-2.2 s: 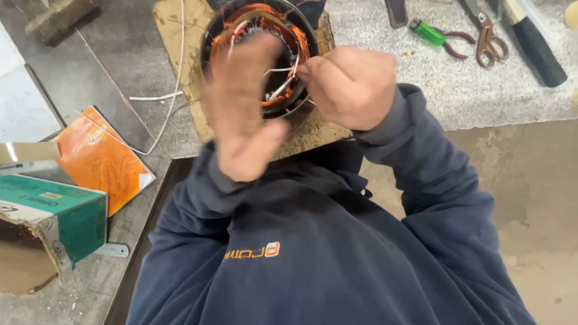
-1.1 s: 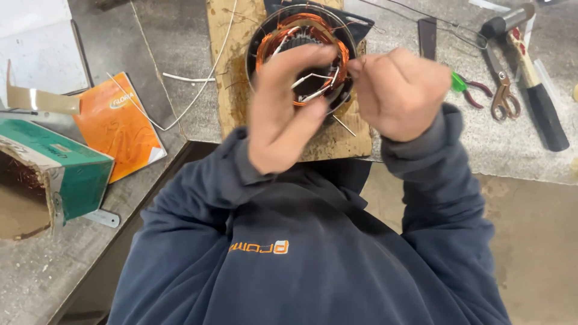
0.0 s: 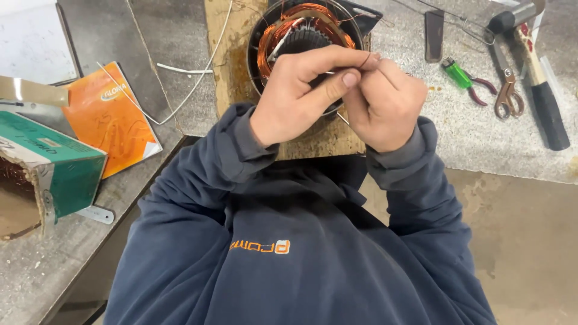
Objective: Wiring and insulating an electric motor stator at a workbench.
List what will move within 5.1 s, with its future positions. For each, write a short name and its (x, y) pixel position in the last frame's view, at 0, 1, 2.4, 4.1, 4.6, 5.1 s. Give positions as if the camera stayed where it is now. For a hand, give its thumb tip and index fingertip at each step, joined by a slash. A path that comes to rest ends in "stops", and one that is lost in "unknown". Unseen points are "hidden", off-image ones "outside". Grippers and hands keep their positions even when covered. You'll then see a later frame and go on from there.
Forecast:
short white insulating sleeve: (343, 119) (348, 120) (397, 38) (377, 50) (407, 41) (433, 33)
left hand: (354, 77)/(369, 54) (357, 57)/(360, 44) (362, 66)/(371, 56) (364, 62)/(368, 53) (365, 68)/(367, 52) (366, 75)/(370, 61)
right hand: (350, 71)/(355, 73) (361, 120)/(363, 113) (447, 26)/(428, 21) (404, 40)/(418, 16) unknown

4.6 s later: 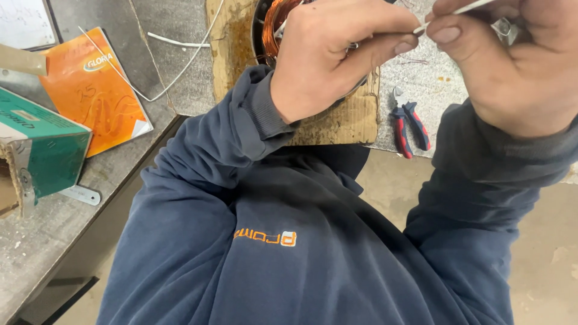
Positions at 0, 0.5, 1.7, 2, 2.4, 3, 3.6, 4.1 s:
short white insulating sleeve: (452, 20) (478, 15) (439, 28) (447, 33) (412, 46) (474, 75) hidden hidden
thin copper lead wire: (415, 32) (415, 39) (402, 44) (401, 47) (410, 52) (424, 61) (430, 98) (420, 100)
left hand: (408, 46)/(415, 26) (401, 55)/(408, 39) (398, 61)/(402, 44) (394, 62)/(399, 49) (393, 64)/(400, 46) (405, 71)/(410, 61) (387, 97)/(412, 87) (387, 101)/(410, 90)

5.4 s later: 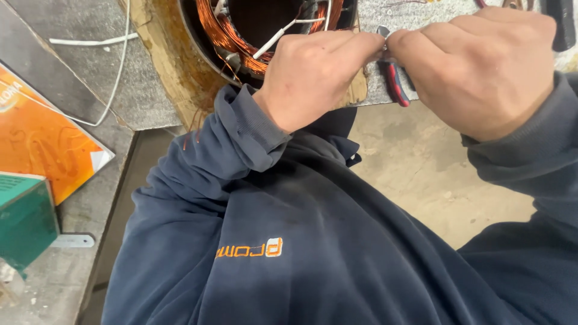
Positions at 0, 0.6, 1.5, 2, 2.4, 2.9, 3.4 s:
short white insulating sleeve: hidden (400, 31) (379, 42) (369, 32) (346, 13) hidden hidden
thin copper lead wire: (386, 41) (441, 26) (399, 36) hidden hidden hidden hidden
left hand: (359, 60)/(376, 46) (369, 38)/(382, 16) (367, 41)/(371, 23) (358, 39)/(364, 24) (344, 39)/(348, 28) (337, 36)/(350, 25) (327, 41)/(337, 39)
right hand: (413, 48)/(410, 45) (481, 28)/(489, 13) (463, 36)/(454, 15) (431, 8)/(400, 30) (421, 15)/(398, 15) unknown

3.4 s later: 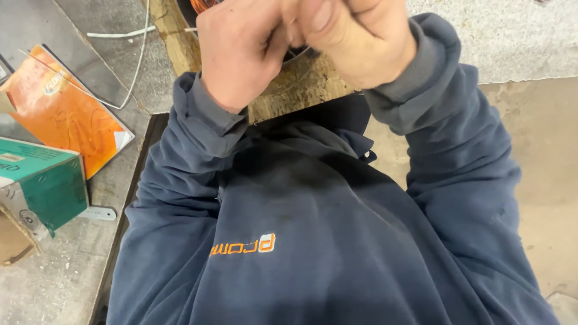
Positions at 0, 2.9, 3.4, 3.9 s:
right hand: (321, 21)/(307, 43) outside/(381, 41) unknown

